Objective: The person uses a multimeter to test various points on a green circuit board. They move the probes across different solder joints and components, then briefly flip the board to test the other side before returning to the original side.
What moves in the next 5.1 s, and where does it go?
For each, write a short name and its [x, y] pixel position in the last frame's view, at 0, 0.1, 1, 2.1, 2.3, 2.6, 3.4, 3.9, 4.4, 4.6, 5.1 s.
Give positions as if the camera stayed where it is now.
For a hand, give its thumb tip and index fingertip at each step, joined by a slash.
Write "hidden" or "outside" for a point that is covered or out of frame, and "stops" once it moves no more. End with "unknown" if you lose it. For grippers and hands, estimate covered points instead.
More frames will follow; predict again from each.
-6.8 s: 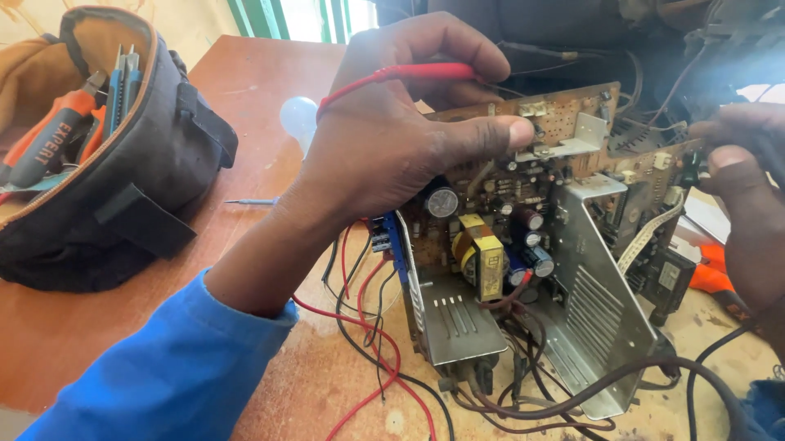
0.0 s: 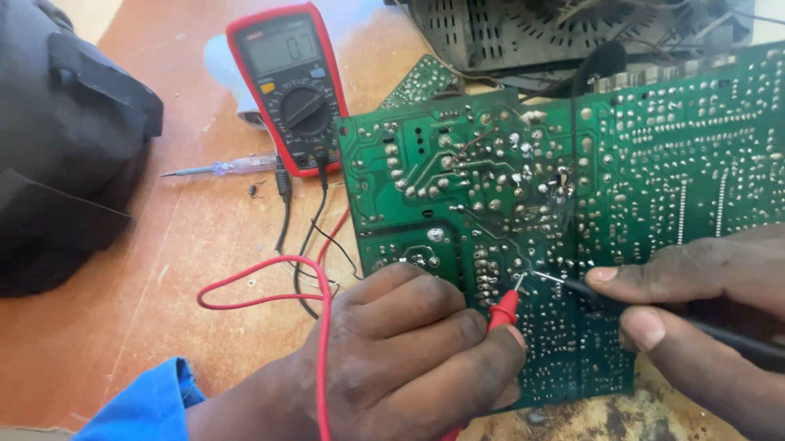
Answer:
black multimeter probe: hidden [676, 320] [670, 330] [664, 335] [664, 334] [665, 332] [679, 322] [676, 325] [682, 320] [678, 325] [684, 319]
left hand: [517, 378]/[514, 341] [523, 391]/[521, 347] [513, 385]/[511, 348] [523, 377]/[518, 351] [522, 377]/[513, 351] [516, 366]/[514, 351] [522, 364]/[522, 339] [520, 373]/[517, 341] [521, 361]/[514, 341] [519, 367]/[518, 341] [519, 376]/[514, 348]

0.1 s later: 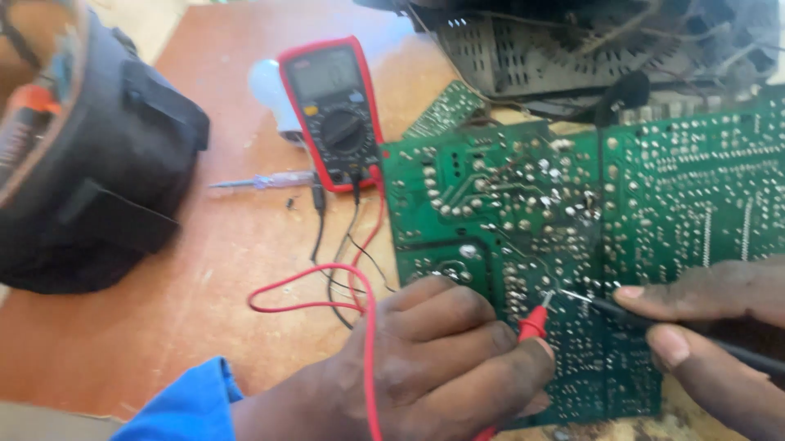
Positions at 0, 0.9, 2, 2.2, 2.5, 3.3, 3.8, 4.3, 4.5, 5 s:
black multimeter probe: [699, 341] [693, 348] [686, 353] [686, 352] [687, 350] [702, 341] [698, 343] [704, 338] [700, 343] [706, 337]
left hand: [548, 393]/[544, 353] [537, 388]/[534, 354] [546, 382]/[541, 358] [545, 382]/[536, 357] [540, 371]/[537, 357] [546, 368]/[545, 346] [545, 376]/[540, 347] [545, 365]/[538, 347] [544, 370]/[541, 347] [543, 378]/[538, 353]
right hand: [651, 335]/[627, 295] [634, 331]/[614, 288] [647, 344]/[622, 303] [653, 342]/[626, 298] [661, 336]/[631, 287] [657, 338]/[632, 288] [649, 337]/[627, 300] [657, 330]/[633, 291] [647, 336]/[628, 301] [662, 333]/[638, 289]

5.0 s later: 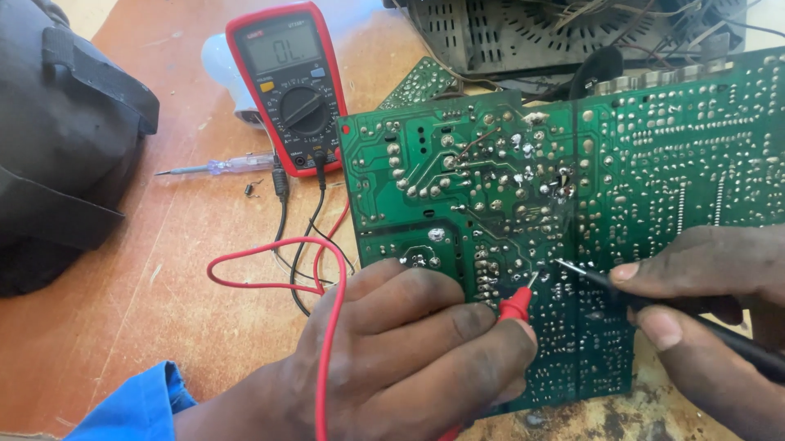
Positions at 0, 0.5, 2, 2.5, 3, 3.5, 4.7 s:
red multimeter probe: [514, 310] [507, 338] [504, 337] [507, 336] [508, 342] [506, 322] [504, 318]
black multimeter probe: [681, 315] [667, 348] [654, 359] [642, 352] [652, 344] stops
left hand: [524, 365]/[517, 339] [517, 356]/[511, 357] [516, 354]/[511, 359] [514, 365]/[511, 359] [521, 348]/[511, 362] [517, 340]/[512, 347] [523, 342]/[511, 343]
right hand: [638, 312]/[615, 270] [618, 342]/[590, 306] [603, 353]/[571, 320] [608, 356]/[573, 314] [609, 346]/[589, 309] [611, 339]/[588, 290] [605, 325]/[583, 297]

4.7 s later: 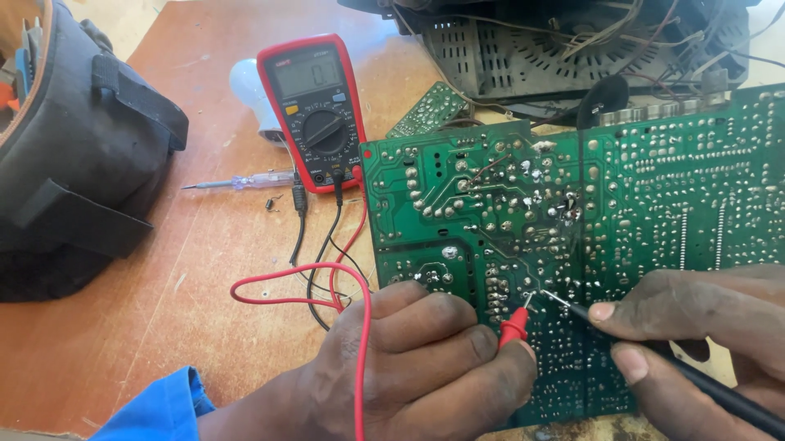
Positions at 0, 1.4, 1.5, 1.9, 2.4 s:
red multimeter probe: [513, 331] [505, 312] [466, 279] [227, 224] [224, 195]
black multimeter probe: [660, 358] [616, 366] [600, 319] [264, 138] [252, 175]
left hand: [531, 355]/[520, 356] [506, 368]/[508, 340] [492, 325]/[476, 297] [258, 186]/[261, 196] [238, 275]/[235, 247]
right hand: [613, 342]/[591, 314] [532, 373]/[534, 332] [501, 339]/[512, 304] [514, 205]/[474, 174] [622, 233]/[592, 232]

